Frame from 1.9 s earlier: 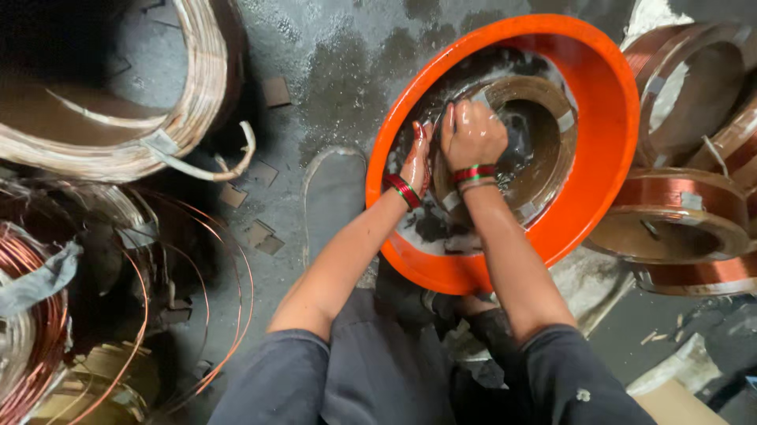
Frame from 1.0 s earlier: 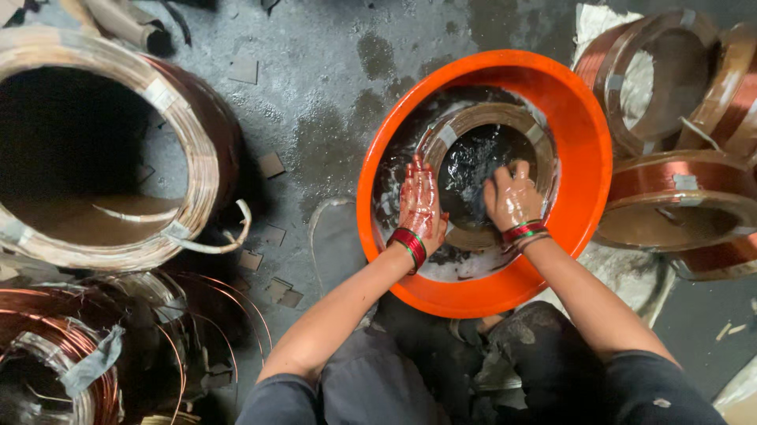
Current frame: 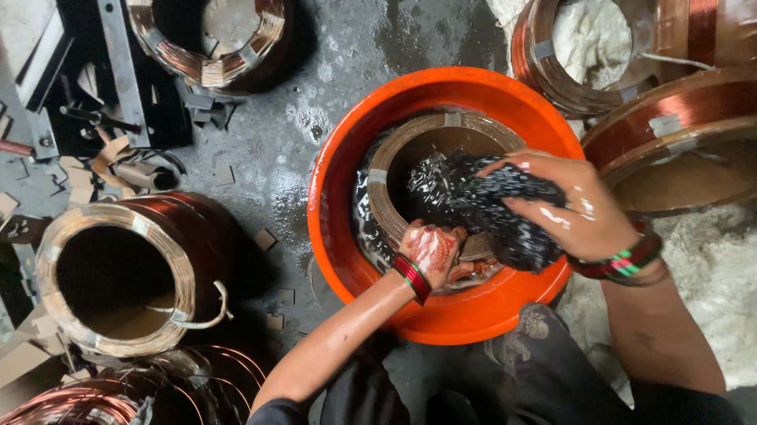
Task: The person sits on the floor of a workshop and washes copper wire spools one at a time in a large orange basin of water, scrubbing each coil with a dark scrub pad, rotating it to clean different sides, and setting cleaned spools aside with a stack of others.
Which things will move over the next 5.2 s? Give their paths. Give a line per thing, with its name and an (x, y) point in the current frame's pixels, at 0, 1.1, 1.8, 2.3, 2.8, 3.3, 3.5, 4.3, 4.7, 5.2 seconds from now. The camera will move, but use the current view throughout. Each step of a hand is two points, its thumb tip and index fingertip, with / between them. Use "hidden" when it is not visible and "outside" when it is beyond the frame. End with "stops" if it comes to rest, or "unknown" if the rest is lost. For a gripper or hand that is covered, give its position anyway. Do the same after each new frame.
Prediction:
copper wire spool: (447, 187) (449, 226) (464, 171) (462, 169) (459, 167) (442, 195) (432, 206) (426, 239) (417, 218) (413, 210)
dark scrub pad: (506, 210) (469, 149) (515, 96) (504, 106) (492, 117) (480, 128) (466, 127) (438, 164) (446, 164) (471, 144)
left hand: (474, 273)/(455, 237) (414, 208)/(411, 222) (450, 159)/(438, 164) (435, 139)/(423, 155) (458, 118)/(445, 146) (414, 182)/(406, 200) (392, 212)/(386, 222) (398, 210)/(399, 220) (386, 187)/(382, 190) (374, 192)/(379, 200)
right hand: (511, 203)/(495, 176) (446, 147)/(468, 129) (496, 91)/(522, 83) unknown

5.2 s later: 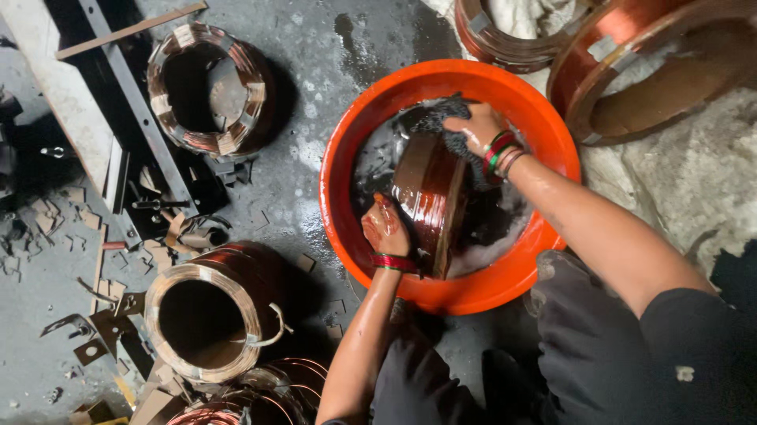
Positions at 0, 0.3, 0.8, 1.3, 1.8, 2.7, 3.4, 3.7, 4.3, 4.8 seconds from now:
copper wire spool: (426, 203) (428, 201) (447, 180) (426, 206) (428, 202) (437, 195) (424, 193) (440, 182) (442, 206) (437, 211)
dark scrub pad: (459, 128) (471, 137) (430, 181) (421, 129) (435, 118) (470, 127) (422, 161) (435, 170) (433, 148) (454, 128)
left hand: (385, 198)/(394, 204) (385, 212)/(395, 211) (414, 205)/(411, 203) (391, 193)/(395, 199) (388, 215)/(394, 229) (396, 203)/(395, 207) (378, 155)/(370, 160) (398, 192)/(409, 205) (410, 194)/(411, 206) (393, 221)/(397, 235)
right hand: (442, 124)/(447, 115) (448, 117)/(449, 102) (435, 218)/(419, 180) (424, 164)/(440, 152) (421, 131)/(424, 117) (452, 113)/(444, 116) (410, 187)/(412, 154) (427, 204)/(424, 166) (434, 174)/(437, 151) (453, 132)/(453, 130)

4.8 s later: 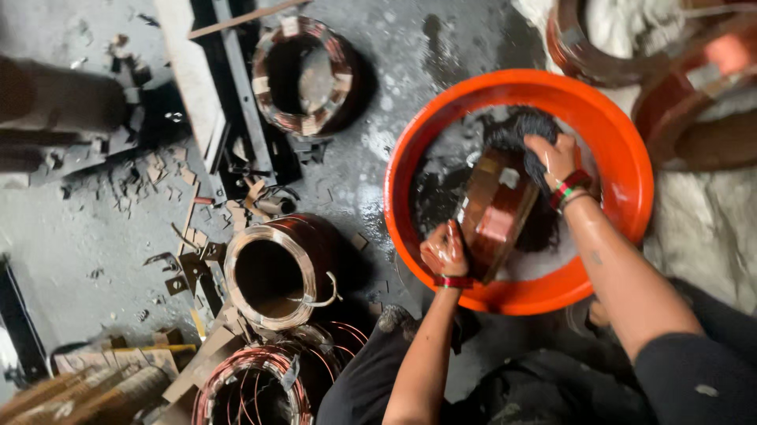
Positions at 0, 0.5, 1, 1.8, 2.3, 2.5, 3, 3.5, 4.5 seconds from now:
copper wire spool: (497, 215) (474, 192) (465, 189) (450, 185) (442, 190) (433, 178) outside outside outside
left hand: (452, 218)/(453, 232) (434, 176)/(433, 208) (411, 160)/(411, 194) (375, 159)/(384, 182) (356, 165)/(372, 164) (345, 150)/(364, 151) (707, 135)/(688, 131) outside (424, 93)/(439, 85)
right hand: (527, 140)/(527, 137) (464, 225)/(456, 213) (478, 198)/(462, 183) (496, 162)/(514, 126) (478, 169)/(497, 161) (489, 156)/(507, 137) outside outside outside

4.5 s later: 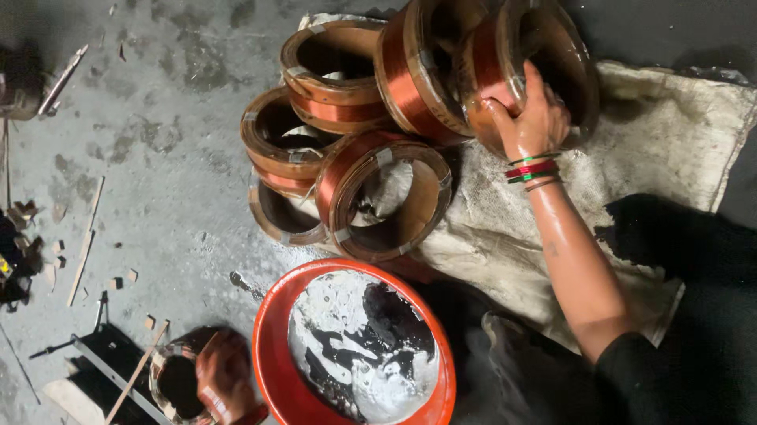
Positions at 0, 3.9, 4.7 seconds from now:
copper wire spool: (529, 77) (387, 231) (387, 231)
left hand: (231, 352)/(237, 337) outside/(252, 413) outside

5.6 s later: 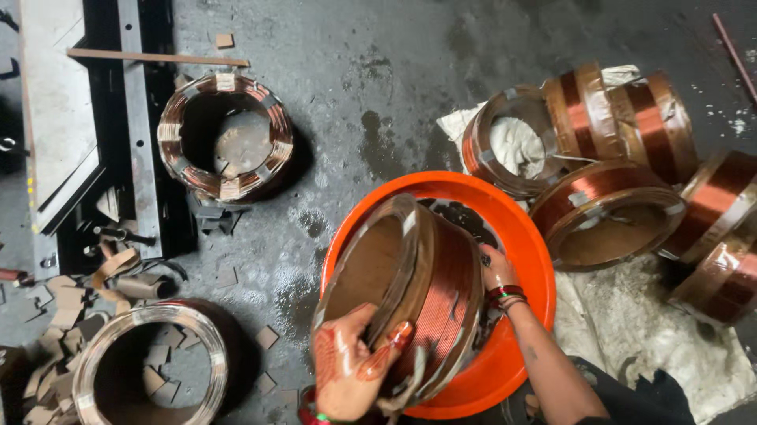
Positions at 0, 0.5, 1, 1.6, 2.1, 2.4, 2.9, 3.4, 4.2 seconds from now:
copper wire spool with loose lead: (402, 301) (431, 286) (412, 306) (440, 291) (445, 288) (456, 284) (434, 310) (430, 306) (385, 300)
dark scrub pad: (503, 296) (532, 298) (440, 312) (459, 239) (465, 225) (480, 230) (442, 238) (424, 266) (452, 260)
left hand: (400, 338)/(373, 344) (430, 282)/(420, 297) (432, 302)/(423, 306) (434, 272)/(425, 286) (414, 306)/(399, 316) (417, 310)/(408, 294) (368, 300)/(371, 317) (359, 283)/(355, 309) (319, 306)/(320, 335)
right hand: (470, 262)/(476, 247) (552, 273)/(545, 257) (436, 318)/(436, 285) (461, 229)/(461, 217) (459, 211)/(453, 199) (475, 229)/(465, 206) (425, 259)/(424, 237) (411, 282)/(414, 266) (431, 296)/(427, 279)

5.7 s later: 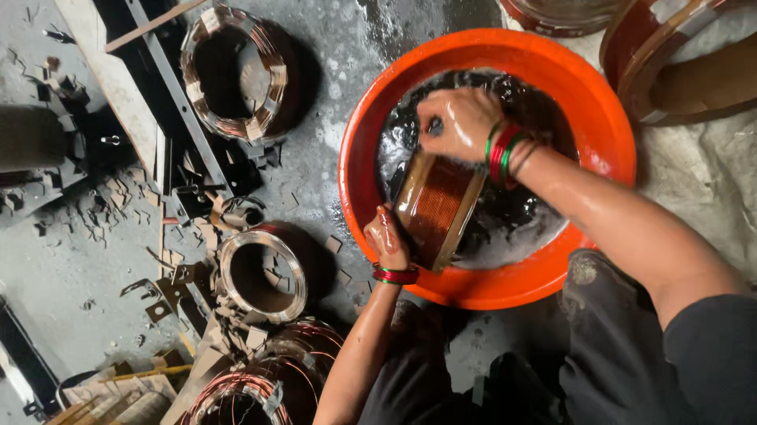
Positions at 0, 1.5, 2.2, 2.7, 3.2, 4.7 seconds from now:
copper wire spool with loose lead: (435, 207) (452, 190) (435, 206) (404, 218) (414, 201) (415, 215)
dark scrub pad: (440, 118) (495, 158) (488, 159) (486, 109) (484, 129) (416, 119)
left hand: (382, 206)/(395, 217) (370, 186)/(379, 210) (370, 199)/(357, 172) (338, 257)/(361, 235) (358, 226)/(372, 238) (359, 259)/(382, 239)
right hand: (427, 141)/(434, 131) (419, 185)/(418, 175) (424, 167)/(427, 155) (475, 144)/(465, 130) (469, 124)/(450, 109) (409, 137)/(413, 124)

